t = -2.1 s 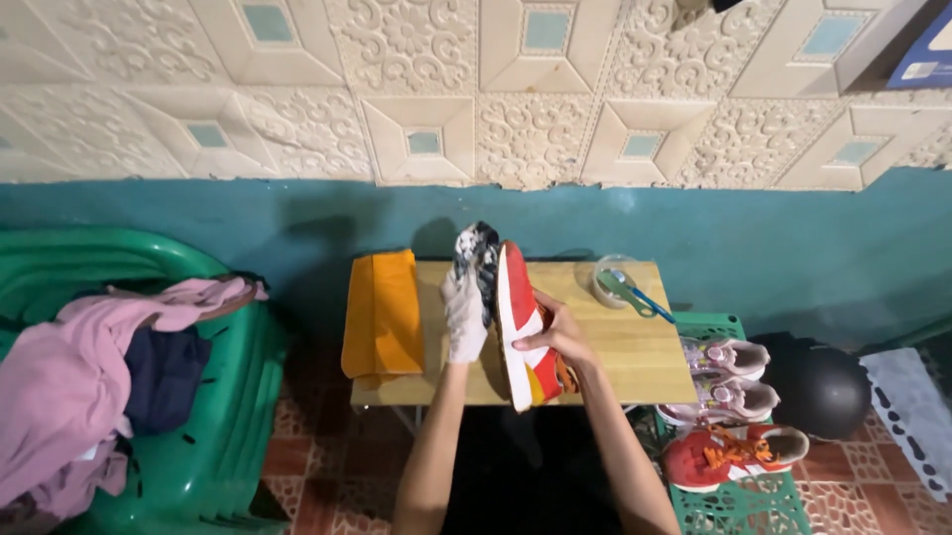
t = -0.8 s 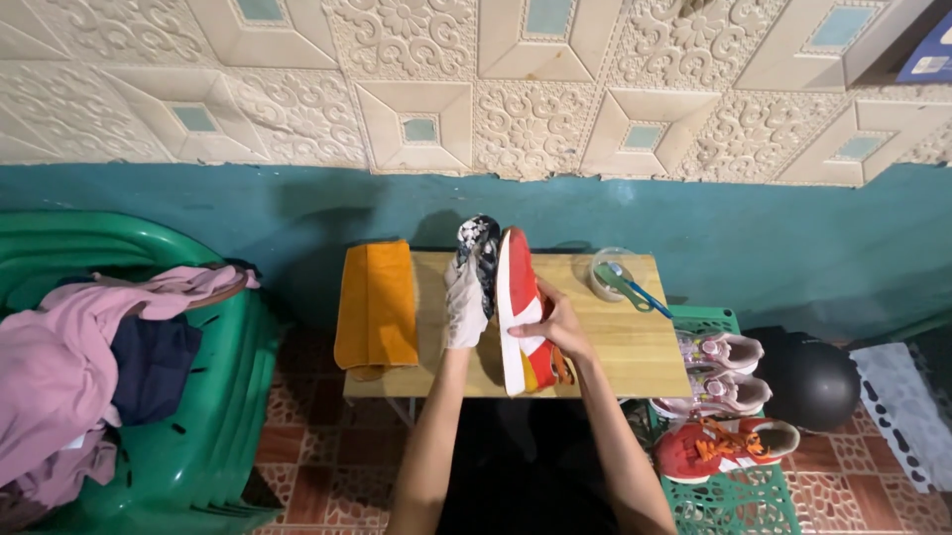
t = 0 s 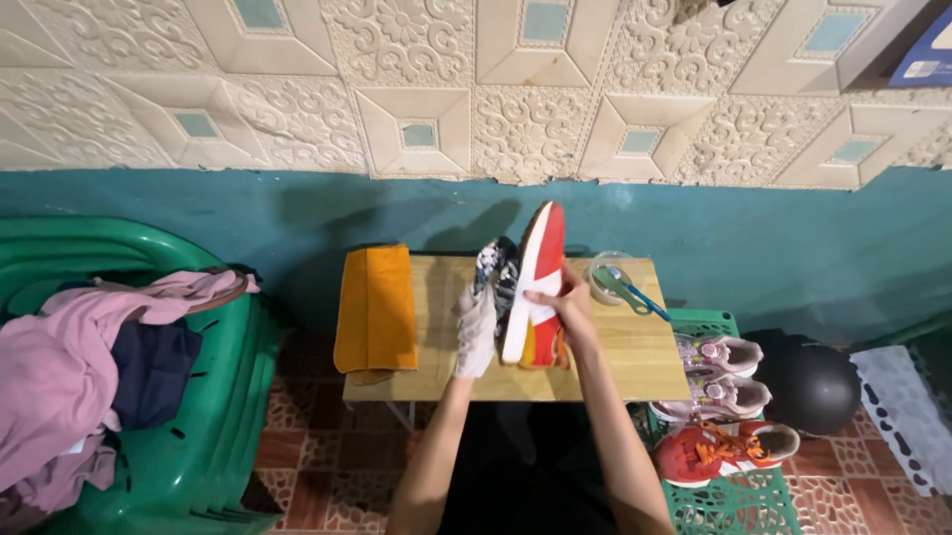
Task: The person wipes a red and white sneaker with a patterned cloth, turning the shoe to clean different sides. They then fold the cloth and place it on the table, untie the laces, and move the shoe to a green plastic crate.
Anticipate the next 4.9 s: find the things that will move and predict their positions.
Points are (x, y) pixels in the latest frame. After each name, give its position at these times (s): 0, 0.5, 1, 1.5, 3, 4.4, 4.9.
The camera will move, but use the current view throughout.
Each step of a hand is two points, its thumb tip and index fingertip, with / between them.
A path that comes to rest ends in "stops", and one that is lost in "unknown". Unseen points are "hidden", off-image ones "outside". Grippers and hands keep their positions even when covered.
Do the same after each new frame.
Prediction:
red and white sneaker with orange laces: (540, 285) (534, 297) (512, 321) (505, 319) (522, 323) (532, 292) (524, 289)
dark floral patterned cloth: (498, 270) (492, 290) (462, 250) (449, 256) (491, 279) (489, 270) (468, 256)
left hand: (488, 269)/(490, 282) (488, 300)/(480, 288) (479, 237)/(455, 234) (490, 260)/(467, 249) (506, 280)/(486, 278) (513, 279)/(484, 261) (470, 245)/(463, 247)
right hand: (520, 295)/(541, 258) (518, 307)/(531, 269) (507, 352)/(503, 284) (515, 352)/(490, 283) (566, 287)/(562, 278) (575, 296)/(572, 284) (560, 299)/(564, 285)

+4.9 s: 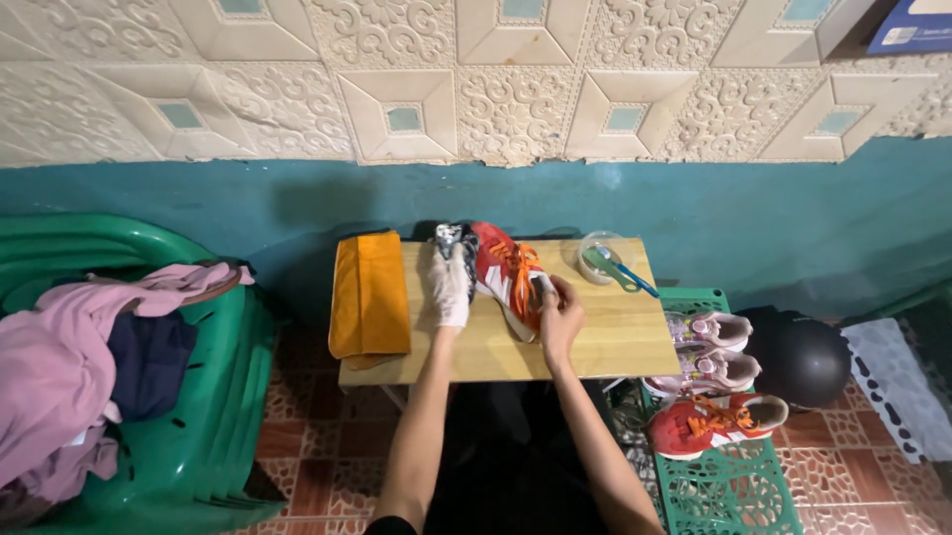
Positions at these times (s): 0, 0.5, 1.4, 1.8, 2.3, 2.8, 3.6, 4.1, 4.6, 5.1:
red and white sneaker with orange laces: (510, 279) (480, 311) stops
dark floral patterned cloth: (457, 250) (458, 260) (437, 303) (405, 260) (413, 254) (404, 265) (399, 292) (398, 288) (395, 286) (422, 290)
left hand: (458, 238)/(452, 241) (448, 237)/(444, 228) (426, 286)/(424, 234) (351, 229)/(341, 199) (329, 206)/(320, 194) (304, 287)/(304, 270) (350, 261)/(337, 231) (383, 329)/(396, 292) (416, 343)/(416, 289) (359, 287)/(368, 277)
right hand: (550, 289)/(554, 275) (489, 272)/(486, 268) (484, 290)/(483, 279) (482, 209)/(484, 193) (485, 195)/(486, 182) (503, 265)/(497, 251) (463, 263)/(455, 253) (466, 324)/(442, 295) (453, 318)/(452, 308) (465, 271)/(454, 261)

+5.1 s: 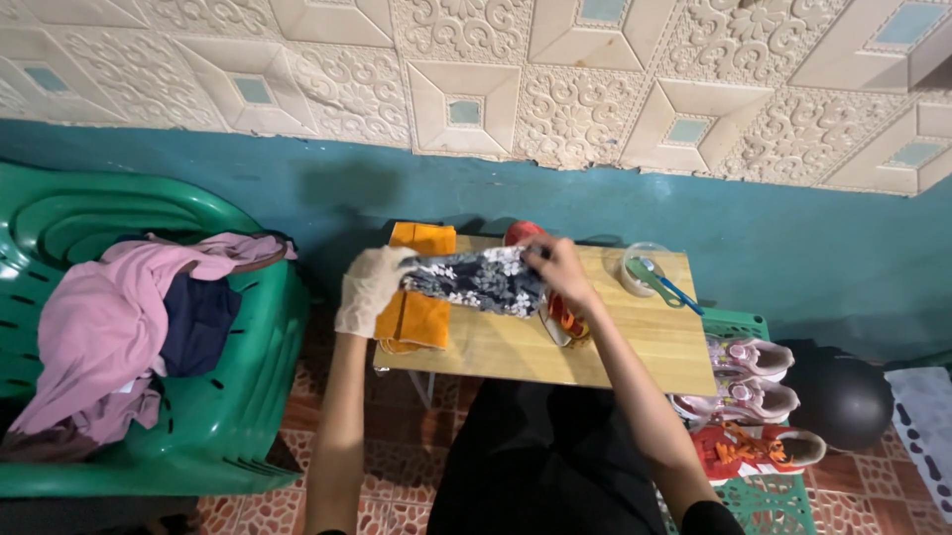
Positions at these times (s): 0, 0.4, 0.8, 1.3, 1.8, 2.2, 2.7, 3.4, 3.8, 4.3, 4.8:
dark floral patterned cloth: (473, 279) (474, 261) (483, 268) (490, 271) (495, 278) (496, 282) (484, 287) (493, 286) (471, 252) (479, 289) (468, 262)
left hand: (410, 269)/(420, 260) (404, 211)/(410, 201) (403, 195)/(409, 187) (436, 223)/(424, 205) (462, 241)/(461, 220) (477, 265)/(484, 239) (441, 285)/(441, 262) (447, 248)/(442, 224) (401, 226)/(397, 194) (435, 261)/(429, 251) (441, 216)/(452, 198)
right hand: (519, 264)/(509, 254) (530, 244)/(527, 238) (523, 249)/(514, 241) (561, 218)/(557, 210) (525, 302)/(519, 269) (537, 251)/(529, 245) (548, 301)/(537, 290) (544, 268)/(558, 261) (485, 332)/(475, 296) (463, 378)/(465, 352) (447, 319)/(440, 312)

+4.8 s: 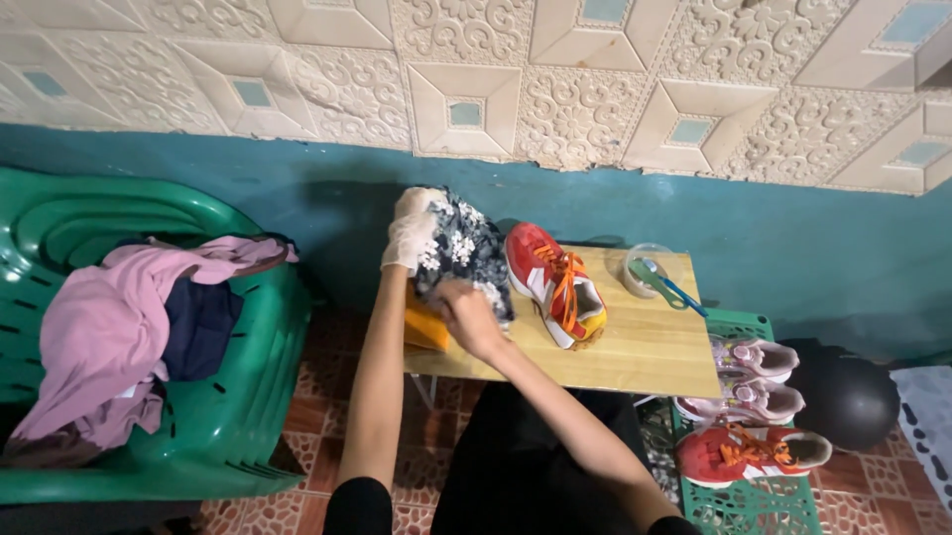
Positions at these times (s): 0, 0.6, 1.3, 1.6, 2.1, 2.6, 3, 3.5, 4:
red and white sneaker with orange laces: (555, 284) (557, 280) (552, 289) (546, 289) (542, 289) (543, 279) (519, 266) stops
dark floral patterned cloth: (461, 253) (427, 266) stops
pale pink child's sneaker: (754, 358) (754, 358) (754, 358) (754, 358) (754, 358) (754, 358) (754, 358) (730, 325) (730, 308)
left hand: (436, 208)/(446, 190) (548, 270)/(541, 269) (542, 273)/(546, 266) (559, 300)/(545, 285) (540, 272)/(541, 273) (538, 256)/(527, 242) (637, 257)/(647, 235) (709, 330)/(723, 324) (703, 321)/(709, 321)
right hand: (439, 307)/(433, 300) (573, 266)/(560, 251) (593, 266)/(587, 256) (571, 283)/(569, 276) (579, 278)/(580, 274) (588, 266)/(591, 248) (735, 265)/(731, 251) (716, 331)/(732, 323) (708, 316)/(732, 305)

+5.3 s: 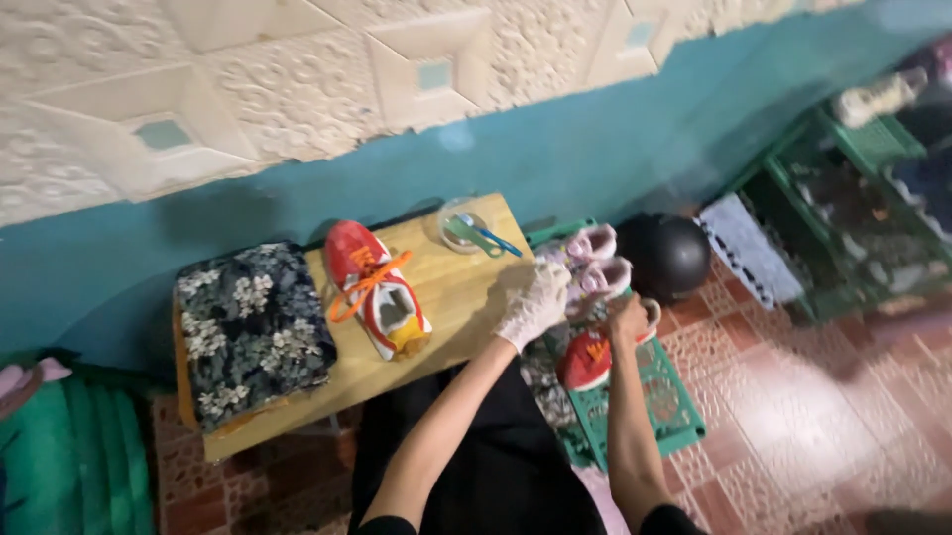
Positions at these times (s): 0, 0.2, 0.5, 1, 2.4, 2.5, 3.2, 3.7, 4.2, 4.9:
red and white sneaker with orange laces: (376, 290) (376, 290) (376, 290) (386, 302) (394, 308) (394, 310) (395, 308) (388, 307) (394, 280) (640, 350)
red and white sneaker with orange laces: (601, 348) (576, 334) (606, 379) stops
left hand: (563, 289)/(568, 282) (547, 286)/(552, 276) (510, 363)/(514, 357) (369, 320)/(362, 300) (355, 330)/(353, 325) (340, 331)/(343, 324) (357, 309)/(355, 303) (356, 272)/(337, 263) (278, 303)/(264, 300) (612, 398)/(595, 387)
right hand: (609, 307)/(627, 296) (600, 295)/(610, 288) (601, 283)/(611, 264) (391, 304)/(369, 298) (415, 309)/(412, 306) (414, 311)/(401, 306) (389, 318)/(396, 303) (393, 379)/(409, 311) (466, 309)/(487, 264) (718, 314)/(713, 295)

